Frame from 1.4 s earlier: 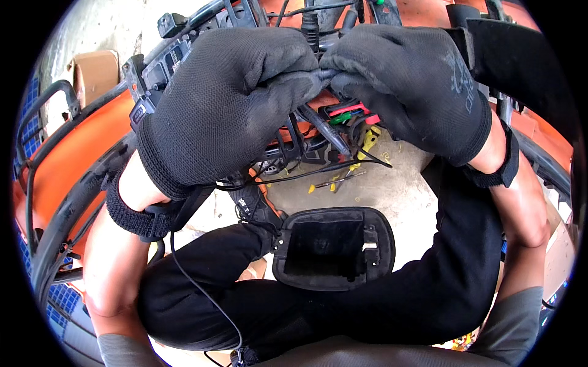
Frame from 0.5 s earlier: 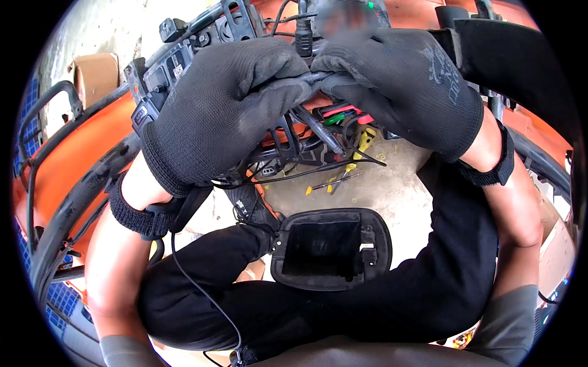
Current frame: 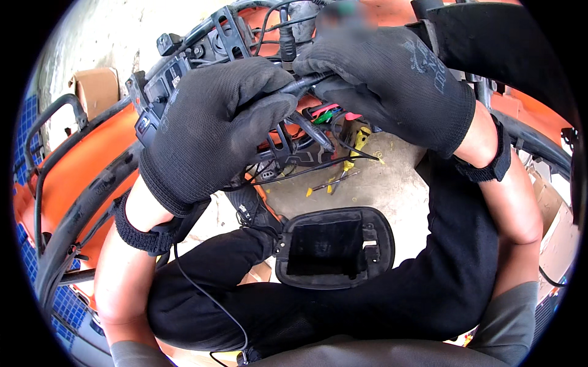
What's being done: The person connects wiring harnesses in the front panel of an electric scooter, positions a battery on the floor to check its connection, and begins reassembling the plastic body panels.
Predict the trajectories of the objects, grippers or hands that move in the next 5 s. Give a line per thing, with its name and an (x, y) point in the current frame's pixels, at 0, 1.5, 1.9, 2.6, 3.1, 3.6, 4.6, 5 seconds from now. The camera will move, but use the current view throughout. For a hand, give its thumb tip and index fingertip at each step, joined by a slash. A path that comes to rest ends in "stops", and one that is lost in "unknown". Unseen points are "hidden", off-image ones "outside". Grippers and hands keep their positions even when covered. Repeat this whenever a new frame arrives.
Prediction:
thick black cable with round socket connector: (292, 87) (308, 92) (308, 85) (308, 80) (301, 89) (297, 90) (289, 79) (293, 79)
thick black cable with round pin connector: (311, 80) (340, 49) (346, 45) (342, 55) (323, 79) (316, 81) (313, 72) (319, 72)
left hand: (291, 111)/(291, 87) (302, 100)/(312, 89) (301, 96)/(312, 92) (307, 93)/(317, 85) (303, 106)/(303, 93) (297, 105)/(296, 100) (283, 88)/(293, 81) (292, 89)/(296, 89)
right hand: (324, 96)/(300, 65) (351, 58)/(324, 43) (353, 55)/(325, 44) (349, 65)/(320, 45) (339, 91)/(313, 66) (334, 88)/(306, 64) (331, 83)/(307, 56) (338, 82)/(315, 56)

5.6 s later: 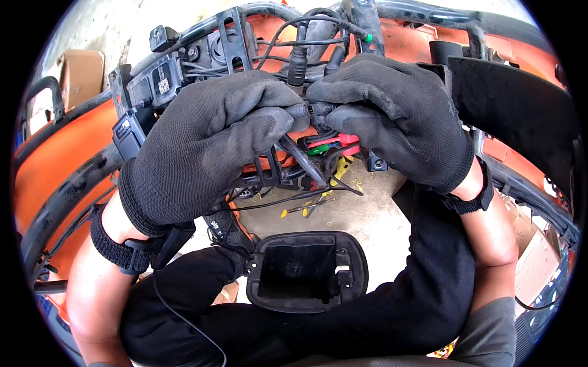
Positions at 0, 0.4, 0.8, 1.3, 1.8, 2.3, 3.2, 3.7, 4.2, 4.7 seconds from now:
thick black cable with round socket connector: (297, 110) (297, 112) (295, 113) (290, 116) (291, 117) (293, 120) (295, 124) (294, 123) (296, 122) (296, 113)
thick black cable with round pin connector: (319, 108) (320, 110) (315, 112) (310, 114) (309, 115) (309, 118) (308, 122) (308, 121) (309, 121) (308, 111)
left hand: (297, 123)/(294, 116) (296, 130)/(290, 111) (290, 131)/(283, 112) (290, 134)/(283, 113) (291, 137)/(286, 116) (288, 137)/(289, 113) (286, 138)/(293, 117) (292, 139)/(292, 120) (300, 135)/(288, 134) (298, 126)/(291, 118)
right hand: (336, 126)/(319, 96) (334, 124)/(321, 95) (331, 127)/(320, 99) (326, 130)/(315, 100) (327, 128)/(314, 98) (326, 129)/(317, 99) (327, 130)/(317, 105) (324, 136)/(313, 107) (323, 136)/(314, 103) (322, 128)/(311, 96)

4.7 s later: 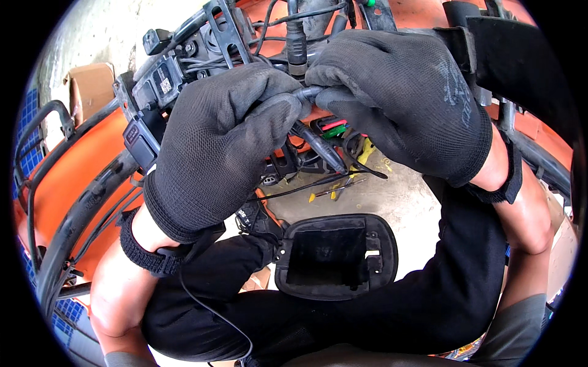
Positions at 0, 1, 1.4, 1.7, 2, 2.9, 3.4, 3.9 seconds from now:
thick black cable with round socket connector: (300, 95) (303, 106) (304, 107) (309, 109) (308, 102) (290, 103) (294, 102) (306, 106)
thick black cable with round pin connector: (314, 91) (316, 103) (316, 104) (318, 107) (318, 99) (311, 98) (312, 97) (321, 103)
left hand: (303, 108)/(298, 101) (302, 114)/(309, 116) (306, 117)/(308, 115) (312, 114)/(311, 122) (305, 98)/(311, 120) (287, 128)/(286, 110) (278, 119)/(278, 106) (270, 131)/(287, 108)
right hand: (333, 108)/(315, 74) (338, 117)/(318, 89) (337, 118)/(317, 93) (336, 117)/(320, 92) (332, 114)/(319, 87) (338, 111)/(317, 74) (342, 96)/(326, 67) (344, 114)/(326, 90)

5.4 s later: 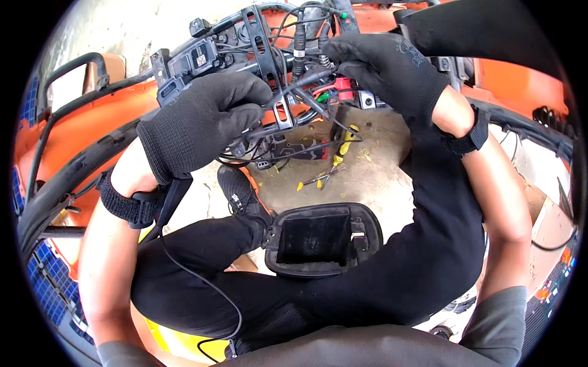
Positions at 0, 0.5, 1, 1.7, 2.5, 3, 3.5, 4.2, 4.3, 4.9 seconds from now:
thick black cable with round pin connector: (314, 77) (277, 229) hidden hidden hidden hidden hidden hidden hidden hidden
black cable bunch with red and green plugs: (285, 155) (285, 155) (285, 155) (272, 137) (290, 179) (286, 142) (286, 120) (210, 72) (214, 69) (210, 73)
thin black cable with green plug: (343, 16) (343, 16) (343, 16) (343, 16) (343, 16) (343, 16) (343, 16) (342, 11) (331, 2) (332, 64)
left hand: (246, 99)/(250, 92) (56, 151)/(96, 170) (195, 136)/(188, 130) (261, 141)/(260, 131) (260, 154)/(277, 160) (269, 132)/(287, 143) (291, 143)/(292, 122) (220, 56)/(240, 59) (224, 54)/(243, 58) (216, 62)/(230, 59)
right hand: (344, 68)/(331, 52) (421, 128)/(420, 114) (487, 222)/(491, 203) (381, 174)/(378, 163) (340, 204)/(315, 149) (316, 157)/(305, 139) (299, 134)/(284, 116) (325, 16)/(329, 10) (313, 16)/(319, 11) (344, 72)/(337, 59)

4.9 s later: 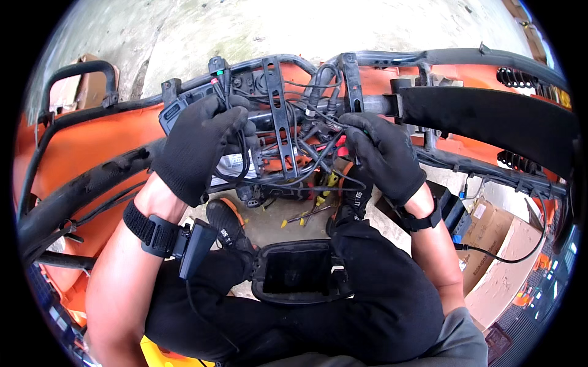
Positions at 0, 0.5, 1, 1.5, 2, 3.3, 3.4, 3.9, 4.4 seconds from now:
black cable bunch with red and green plugs: (233, 117) (235, 118) (240, 119) (245, 121) (250, 124) (239, 129) (230, 122) (234, 126) (221, 122)
thin black cable with green plug: (342, 127) (360, 113) (342, 130) (349, 119) stops
thin black cable with black plug: hidden (324, 67) (324, 67) (325, 70) (322, 59) (318, 48) (317, 50) (317, 69) (278, 73)
left hand: (242, 109)/(251, 106) (241, 108)/(251, 105) (245, 110)/(255, 109) (252, 112)/(262, 112) (258, 120)/(266, 117) (247, 114)/(256, 114) (236, 102)/(247, 103) (237, 104)/(250, 105) (215, 105)/(232, 93)
right hand: (350, 134)/(344, 121) (358, 117)/(349, 106) (351, 131)/(347, 121) (348, 78)/(340, 66) (333, 66)/(334, 57) (327, 30)/(347, 36) (322, 32)/(346, 44) (302, 32)/(322, 41) (306, 68)/(307, 81)

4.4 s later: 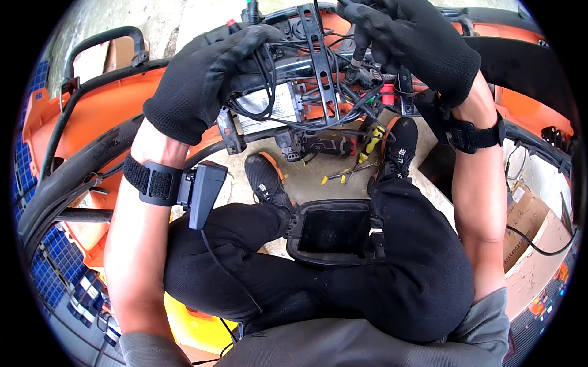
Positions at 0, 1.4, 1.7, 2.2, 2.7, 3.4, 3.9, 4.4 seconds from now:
black cable bunch with red and green plugs: (260, 62) (306, 86) (324, 88) (319, 102) stops
thin black cable with black plug: (318, 9) (365, 22) (365, 23) (340, 15) (358, 46) (345, 60) (342, 66) (339, 73)
left hand: (253, 44)/(271, 36) (312, 81)/(327, 67) (317, 94)/(332, 72) (312, 40)/outside (326, 49)/(330, 37) (340, 62)/(332, 56) (336, 49)/(333, 43) (326, 81)/(329, 75)
right hand: (347, 7)/(349, 21) (385, 38)/(368, 35) (388, 56)/(370, 34) (358, 28)/(343, 8) (407, 23)/(397, 3) (351, 66)/(350, 63) (356, 54)/(355, 44) (341, 87)/(344, 86)

